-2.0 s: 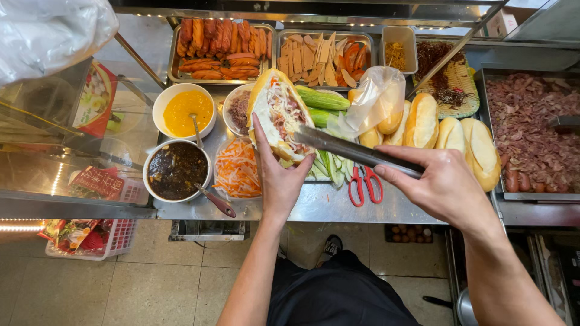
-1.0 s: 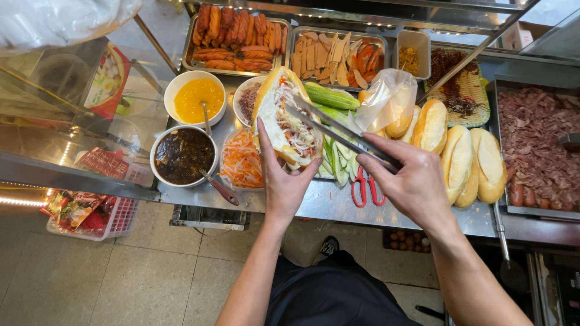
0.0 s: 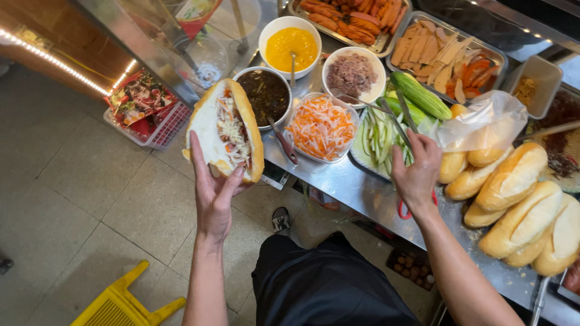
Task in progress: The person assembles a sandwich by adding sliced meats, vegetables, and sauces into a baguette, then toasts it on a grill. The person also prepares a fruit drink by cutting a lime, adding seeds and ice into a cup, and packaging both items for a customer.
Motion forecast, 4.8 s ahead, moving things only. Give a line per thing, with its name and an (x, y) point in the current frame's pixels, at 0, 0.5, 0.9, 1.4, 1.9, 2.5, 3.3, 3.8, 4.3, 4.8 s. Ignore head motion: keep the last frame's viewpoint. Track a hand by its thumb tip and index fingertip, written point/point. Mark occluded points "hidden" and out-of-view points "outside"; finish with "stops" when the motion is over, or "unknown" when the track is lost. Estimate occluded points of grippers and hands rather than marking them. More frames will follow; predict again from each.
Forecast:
filled baguette sandwich: (227, 129) (217, 147) (221, 146) (232, 122) (240, 90) (242, 100) (256, 119) (552, 232) outside outside
metal tongs: (399, 120) (412, 138) stops
sauce ladle with brown handle: (281, 139) (280, 106) (279, 87) (319, 70) (331, 89) (314, 100) (302, 147) (308, 141) stops
left hand: (240, 171)/(192, 134) (217, 179)/(188, 149) (219, 177)/(197, 146) (229, 152)/(208, 122) (241, 112)/(214, 79) (243, 130)/(215, 91) (249, 157)/(233, 118) (518, 283)/(530, 225) outside outside
right hand: (394, 146)/(410, 129) (285, 107)/(289, 100) (308, 97)/(306, 88) (372, 72)/(365, 69) (404, 98)/(395, 94) (386, 150)/(389, 129) (296, 145)/(297, 134) (539, 274)/(530, 243) outside outside

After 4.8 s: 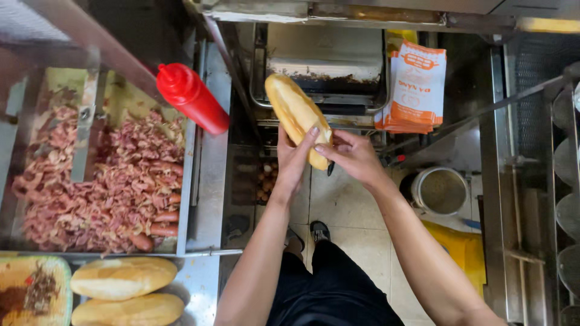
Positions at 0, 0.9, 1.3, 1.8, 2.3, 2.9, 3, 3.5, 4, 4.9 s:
filled baguette sandwich: (298, 118) (329, 113) (309, 68) hidden hidden hidden hidden hidden hidden hidden
sandwich press grill lid: (324, 59) (334, 50) (328, 58) (321, 67) (319, 56) (319, 56) (319, 56) hidden hidden hidden
left hand: (314, 131)/(299, 114) (282, 62)/(274, 53) (274, 34)/(266, 22) (286, 99)/(285, 88) (277, 97)/(266, 77) (243, 177)/(229, 168) (211, 214)/(216, 205) outside outside outside
right hand: (318, 148)/(321, 135) (332, 134)/(335, 130) (310, 66)/(319, 71) (312, 121)/(306, 129) (299, 117)/(294, 117) (272, 127)/(269, 126) (254, 154)/(245, 148) outside outside outside

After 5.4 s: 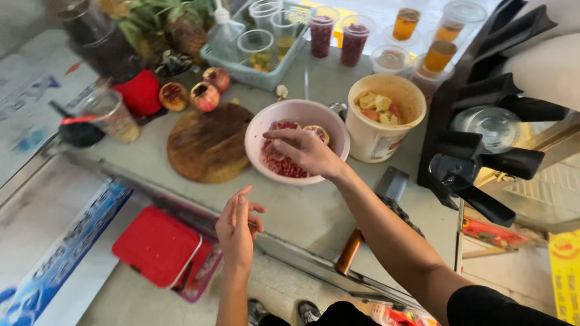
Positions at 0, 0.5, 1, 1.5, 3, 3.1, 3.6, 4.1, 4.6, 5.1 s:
clear plastic cup with passion fruit pulp: (406, 22) (406, 22) (405, 16) (340, 16) (197, 108) stops
small green lime: hidden hidden hidden hidden hidden hidden (269, 77) (323, 159) (360, 178) (365, 181)
cleaver with wooden handle: (376, 213) (376, 213) (376, 213) (376, 213) (376, 213) (376, 213) (379, 206) (383, 199) (389, 205) (367, 195)
left hand: (242, 200)/(252, 189) (270, 101)/(282, 98) (287, 75)/(294, 72) (283, 67)/(281, 57) (148, 75)/(164, 68) (149, 65)/(160, 59) (252, 75)/(254, 65) (310, 145)/(320, 143) (353, 171)/(361, 166) (361, 179)/(369, 174)
right hand: (275, 143)/(265, 135) (384, 26)/(392, 15) outside (330, 12)/outside (272, 50)/(270, 51) (270, 51)/(268, 50) (253, 74)/(255, 58) (344, 226)/(373, 214) (372, 227)/(399, 222) (355, 237)/(372, 224)

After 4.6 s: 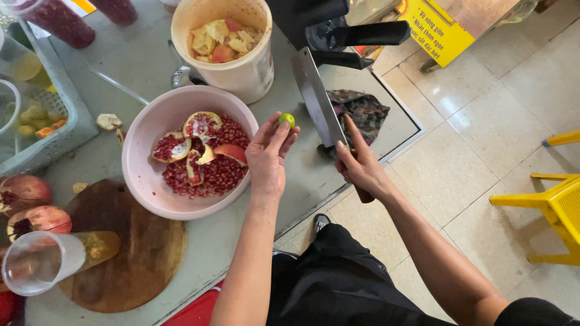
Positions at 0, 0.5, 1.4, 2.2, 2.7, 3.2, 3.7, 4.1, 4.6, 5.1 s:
small green lime: (286, 120) (292, 118) (303, 114) (297, 130) stops
small yellow-green lime: hidden hidden hidden hidden hidden hidden hidden hidden (203, 109) (254, 111)
cleaver with wooden handle: (324, 113) (313, 130) (315, 131) (332, 109) (326, 108) (326, 106) (321, 115) (317, 124) (329, 137) (327, 131)
left hand: (284, 126)/(281, 114) (291, 123)/(290, 111) (297, 123)/(297, 110) (308, 130)/(297, 123) (309, 131)/(293, 117) (11, 105)/(6, 99) (35, 107)/(33, 97) (41, 107)/(35, 97) (193, 107)/(201, 98) (304, 129)/(303, 115)
right hand: (340, 147)/(348, 119) (349, 175)/(347, 150) (355, 177)/(351, 153) (351, 145)/(354, 125) (347, 142)/(346, 121) (339, 144)/(340, 122) (325, 161)/(333, 142) (321, 169)/(330, 151) (330, 168)/(336, 148) (363, 182)/(360, 161)

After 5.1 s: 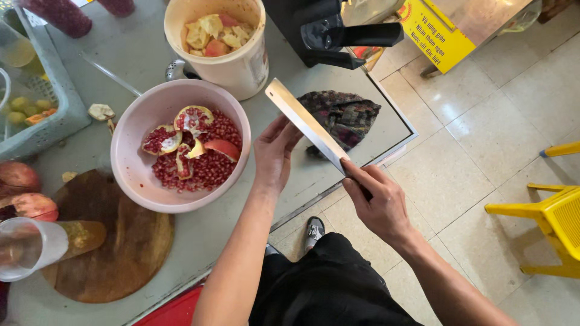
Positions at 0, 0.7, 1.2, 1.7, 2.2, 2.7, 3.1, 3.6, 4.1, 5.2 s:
small yellow-green lime: (240, 105) (297, 110) (302, 110) (294, 110) (287, 122) (286, 126) (184, 147) (26, 228) outside (3, 234)
cleaver with wooden handle: (313, 129) (315, 137) (311, 130) (306, 129) (328, 102) stops
small red strainer: outside outside outside outside outside outside outside outside outside (44, 225)
left hand: (291, 126)/(291, 112) (287, 121)/(290, 111) (293, 121)/(295, 111) (285, 122)/(287, 109) (278, 129)/(281, 115) (273, 121)/(274, 119) (91, 188)/(107, 177) outside outside (9, 276)/(35, 271)
right hand: (346, 182)/(344, 160) (356, 182)/(351, 162) (354, 176)/(348, 155) (348, 172)/(342, 152) (343, 139)/(343, 120) (278, 135)/(274, 112) (189, 159)/(176, 134) (31, 233)/(22, 216) outside (10, 239)/(8, 221)

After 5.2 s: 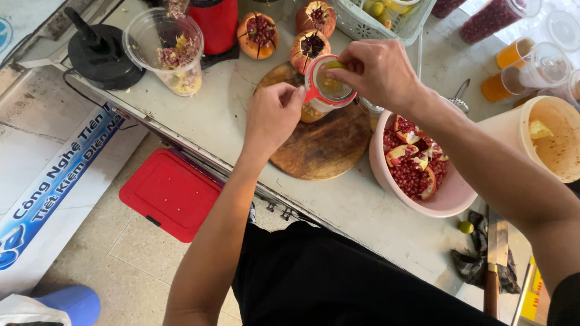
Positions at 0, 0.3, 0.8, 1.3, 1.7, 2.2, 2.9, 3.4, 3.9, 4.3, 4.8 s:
clear plastic cup with passion fruit pulp: (319, 101) (319, 101) (319, 101) (319, 101) (319, 101) (319, 101) (319, 101) (323, 83) (310, 99) (267, 163) (86, 213)
small red strainer: (329, 82) (331, 81) (329, 82) (329, 81) (330, 79) (332, 81) (333, 78) (330, 80) (170, 36) (146, 62) hidden
left hand: (303, 88)/(298, 98) (314, 85)/(304, 103) (315, 83)/(305, 103) (315, 84)/(306, 101) (315, 85)/(307, 99) (314, 84)/(304, 102) (316, 80)/(298, 103) (310, 81)/(295, 105) (156, 60)/(151, 65) (198, 169)/(187, 115) (122, 226)/(70, 193)
right hand: (331, 73)/(346, 65) (336, 77)/(348, 65) (333, 62)/(351, 73) (332, 71)/(355, 68) (333, 66)/(347, 74) (350, 86)/(370, 93) (371, 82)/(361, 99) (303, 97)/(341, 59) (290, 115)/(325, 72) (243, 191)/(279, 135) (160, 221)/(165, 193)

